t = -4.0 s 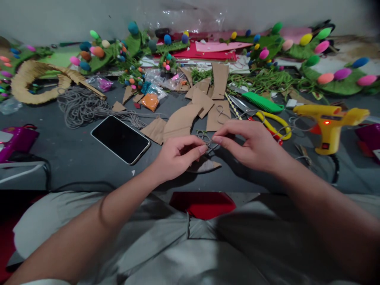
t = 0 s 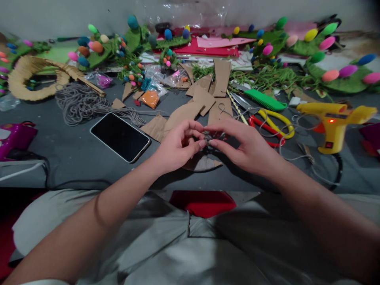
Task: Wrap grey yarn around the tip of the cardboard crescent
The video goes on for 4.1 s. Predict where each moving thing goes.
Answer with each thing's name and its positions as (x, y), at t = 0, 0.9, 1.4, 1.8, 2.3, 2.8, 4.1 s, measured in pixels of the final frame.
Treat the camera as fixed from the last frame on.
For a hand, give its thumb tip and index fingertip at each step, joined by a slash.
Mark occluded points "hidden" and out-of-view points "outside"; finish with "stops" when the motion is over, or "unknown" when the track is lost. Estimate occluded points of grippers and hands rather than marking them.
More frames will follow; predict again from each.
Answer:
tangled strand of grey yarn: (207, 141) (224, 132) (225, 131) (215, 139) (214, 140) (218, 138) (222, 134)
left hand: (210, 143)/(204, 132) (205, 147)/(208, 147) (208, 148)/(209, 147) (213, 145)/(210, 148) (212, 145)/(211, 148) (212, 143)/(209, 146) (209, 142)/(208, 145)
right hand: (214, 142)/(206, 134) (255, 102)/(257, 108) (248, 110)/(248, 111) (223, 142)/(214, 136) (221, 139)/(218, 142) (231, 132)/(229, 133) (260, 130)/(272, 129)

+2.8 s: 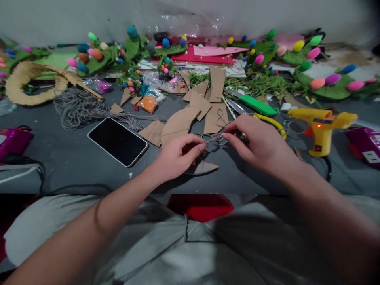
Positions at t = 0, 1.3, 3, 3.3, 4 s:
scissors with red and yellow handles: (259, 120) (253, 125) hidden hidden (252, 124)
left hand: (208, 147)/(206, 149) (205, 146)/(204, 149) (203, 145)/(204, 143) (203, 144)/(201, 143) (207, 147)/(207, 148)
right hand: (226, 136)/(224, 137) (254, 134)/(265, 133) unknown

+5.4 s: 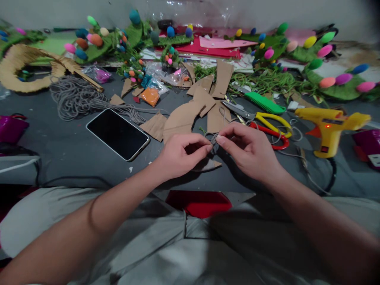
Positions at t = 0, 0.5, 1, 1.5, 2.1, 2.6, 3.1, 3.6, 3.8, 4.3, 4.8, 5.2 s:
tangled strand of grey yarn: (214, 141) (217, 140) (221, 138) (223, 138) (219, 137) (219, 138) (220, 138) (220, 137) (222, 137) (225, 137) (232, 124) (232, 124)
scissors with red and yellow handles: (261, 124) (261, 124) (261, 124) (259, 125) hidden hidden (260, 155) (258, 152) (259, 134) (263, 116) (265, 119) (265, 119)
left hand: (212, 148)/(211, 152) (211, 148)/(210, 148) (212, 148)/(211, 149) (209, 144)/(208, 145) (208, 137)/(205, 139) (208, 138)/(205, 140) (208, 140)/(206, 141) (208, 140)/(205, 142) (209, 141)/(206, 142) (208, 147)/(205, 149) (207, 148)/(204, 150) (202, 138)/(202, 141)
right hand: (218, 139)/(219, 143) (220, 135)/(222, 140) (243, 133)/(231, 126) (265, 137)/(269, 132) unknown

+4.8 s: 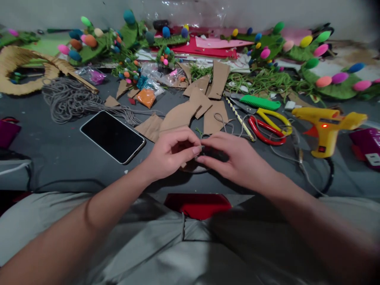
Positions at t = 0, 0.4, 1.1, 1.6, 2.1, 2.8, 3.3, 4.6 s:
cardboard crescent with yarn-wrapped tip: (176, 121) (176, 121) (185, 120) (221, 226) (202, 199) (185, 124) (171, 133) (158, 126)
left hand: (203, 150)/(201, 152) (198, 140)/(197, 143) (189, 148)/(184, 134) (188, 171)/(211, 160) (181, 164)/(200, 149) (204, 168)/(206, 154) (185, 140)/(191, 129) (174, 135)/(185, 121)
right hand: (202, 158)/(200, 151) (199, 154)/(199, 158) (209, 151)/(208, 157) (226, 132)/(229, 145) (220, 156)/(217, 158) (218, 143)/(216, 146) (216, 148)/(217, 151) (218, 145)/(227, 154)

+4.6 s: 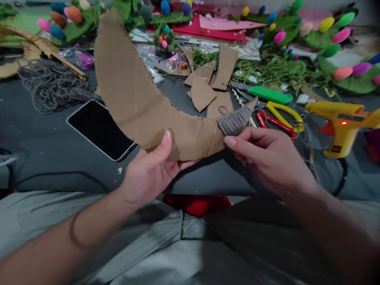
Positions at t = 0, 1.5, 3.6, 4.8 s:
cardboard crescent with yarn-wrapped tip: (154, 119) (171, 108) (171, 99) (162, 91)
yellow hot glue gun: (346, 122) (346, 122) outside (233, 118)
left hand: (173, 130)/(186, 114) (196, 90)/(196, 91) (186, 64)/(187, 62) (167, 44)/(163, 45)
right hand: (225, 142)/(234, 152) (199, 103)/(197, 98) (327, 86)/(319, 99) (212, 124)/(220, 139)

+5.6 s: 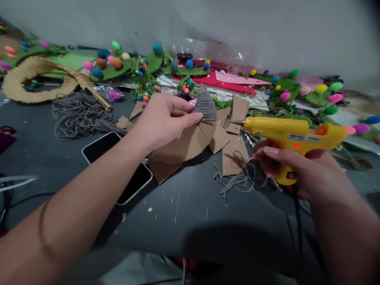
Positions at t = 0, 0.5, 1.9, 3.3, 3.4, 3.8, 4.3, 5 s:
cardboard crescent with yarn-wrapped tip: (187, 142) (190, 150) (190, 150) (190, 148) (191, 148) (194, 151) (194, 152) (199, 155)
yellow hot glue gun: (295, 140) (278, 151) (273, 150) outside outside outside outside outside
left hand: (202, 116)/(196, 114) (210, 125)/(209, 122) (209, 124)/(208, 121) (209, 117)/(206, 112) (209, 117)/(206, 113) (215, 123)/(213, 121) (216, 123)/(213, 121) (219, 124)/(215, 119)
right hand: (262, 148)/(259, 152) (245, 157)/(244, 153) (242, 157)/(237, 153) (344, 161)/(347, 178) (352, 167)/(359, 184) (356, 184)/(377, 203) unknown

